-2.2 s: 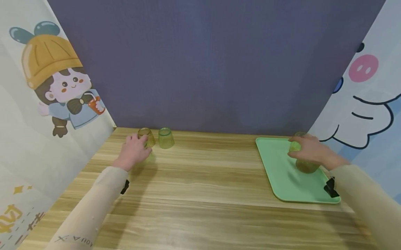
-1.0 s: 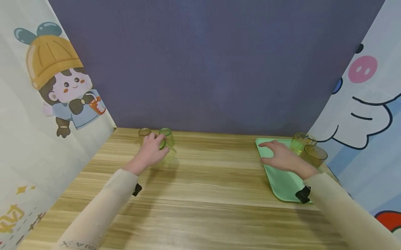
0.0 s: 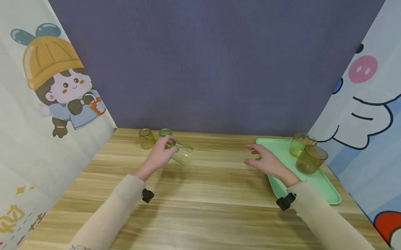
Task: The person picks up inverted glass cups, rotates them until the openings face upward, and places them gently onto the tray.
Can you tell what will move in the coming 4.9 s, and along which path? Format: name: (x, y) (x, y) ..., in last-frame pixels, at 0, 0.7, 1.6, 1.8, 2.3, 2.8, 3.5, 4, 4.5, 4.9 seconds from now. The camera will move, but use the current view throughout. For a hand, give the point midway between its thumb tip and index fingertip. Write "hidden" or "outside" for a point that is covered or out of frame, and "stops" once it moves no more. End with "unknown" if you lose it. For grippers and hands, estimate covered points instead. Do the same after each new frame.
green glass cup: (181, 152) (189, 152) (199, 155) (202, 156) (207, 157) (212, 159) (212, 159) (217, 160) (222, 162) (230, 161)
left hand: (179, 144) (185, 144) (194, 147) (197, 148) (201, 149) (206, 151) (207, 154) (210, 156) (208, 155) (201, 152)
right hand: (247, 153) (238, 153) (227, 152) (226, 152) (222, 152) (221, 155) (221, 156) (223, 156) (226, 158) (232, 158)

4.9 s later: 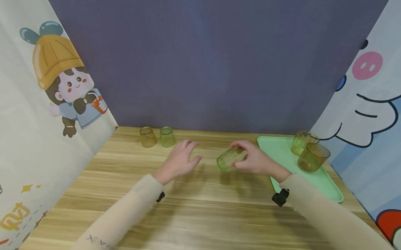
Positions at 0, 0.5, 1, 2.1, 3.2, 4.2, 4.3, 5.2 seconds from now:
green glass cup: (230, 160) (241, 158) (251, 156) (270, 158) (265, 188) (265, 181) (265, 180) (262, 170)
left hand: (202, 150) (195, 145) (189, 140) (181, 129) (168, 136) stops
right hand: (233, 156) (243, 155) (253, 153) (269, 157) (277, 175) (278, 169) (278, 168) (274, 157)

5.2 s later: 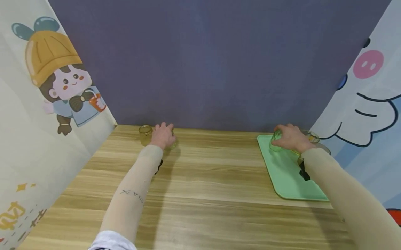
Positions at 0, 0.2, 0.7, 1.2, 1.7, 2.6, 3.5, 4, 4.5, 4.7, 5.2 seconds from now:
green glass cup: (278, 142) (278, 142) (276, 144) (276, 145) (273, 156) (282, 137) stops
green glass cup: (169, 137) (170, 137) (171, 140) (171, 140) (169, 144) (178, 139) (193, 136) (200, 137) (202, 138) (204, 138) (207, 137)
left hand: (175, 130) (176, 131) (176, 131) (176, 132) (175, 135) (181, 131) (194, 129) (201, 129) stops
right hand: (276, 137) (276, 137) (275, 138) (275, 138) (274, 145) (271, 135) (255, 132) (246, 135) (238, 138) (236, 139) (233, 138)

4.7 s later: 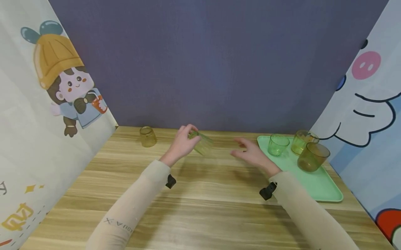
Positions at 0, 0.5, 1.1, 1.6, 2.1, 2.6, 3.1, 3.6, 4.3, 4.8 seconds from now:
green glass cup: (201, 143) (204, 142) (210, 144) (213, 144) (213, 145) (215, 147) (222, 153) (228, 158) (239, 159) (249, 157)
left hand: (201, 134) (200, 133) (204, 134) (207, 137) (207, 138) (209, 142) (212, 147) (210, 147) (200, 140) (191, 139)
right hand: (234, 145) (231, 144) (224, 143) (223, 141) (223, 140) (224, 142) (227, 147) (230, 153) (240, 154) (248, 152)

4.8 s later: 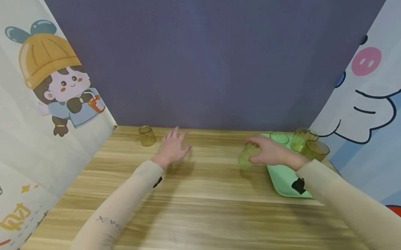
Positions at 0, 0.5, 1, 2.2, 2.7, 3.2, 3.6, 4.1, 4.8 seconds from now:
green glass cup: (249, 156) (259, 156) (270, 158) (280, 158) (283, 159) (282, 159) (282, 157) (281, 157) (284, 142)
amber glass cup: (147, 136) (147, 136) (147, 136) (147, 136) (147, 136) (147, 136) (147, 136) (149, 139) (158, 134)
left hand: (190, 138) (179, 135) (169, 133) (152, 130) (152, 130) (152, 130) (152, 130) (152, 131) (156, 130)
right hand: (248, 151) (257, 151) (266, 154) (278, 154) (280, 155) (280, 155) (280, 154) (280, 153) (279, 143)

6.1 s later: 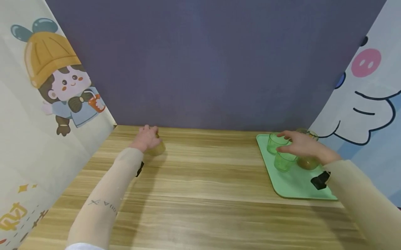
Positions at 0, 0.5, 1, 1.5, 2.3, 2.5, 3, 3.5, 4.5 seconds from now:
amber glass cup: (156, 144) (162, 144) (167, 143) (171, 140) (183, 139) (185, 140) (190, 143) (196, 147) (206, 151)
left hand: (160, 134) (166, 134) (169, 133) (171, 132) (179, 130) (180, 130) (183, 135) (190, 139) (199, 143)
right hand: (279, 142) (272, 140) (265, 140) (257, 140) (246, 141) (244, 141) (237, 144) (231, 146) (221, 147)

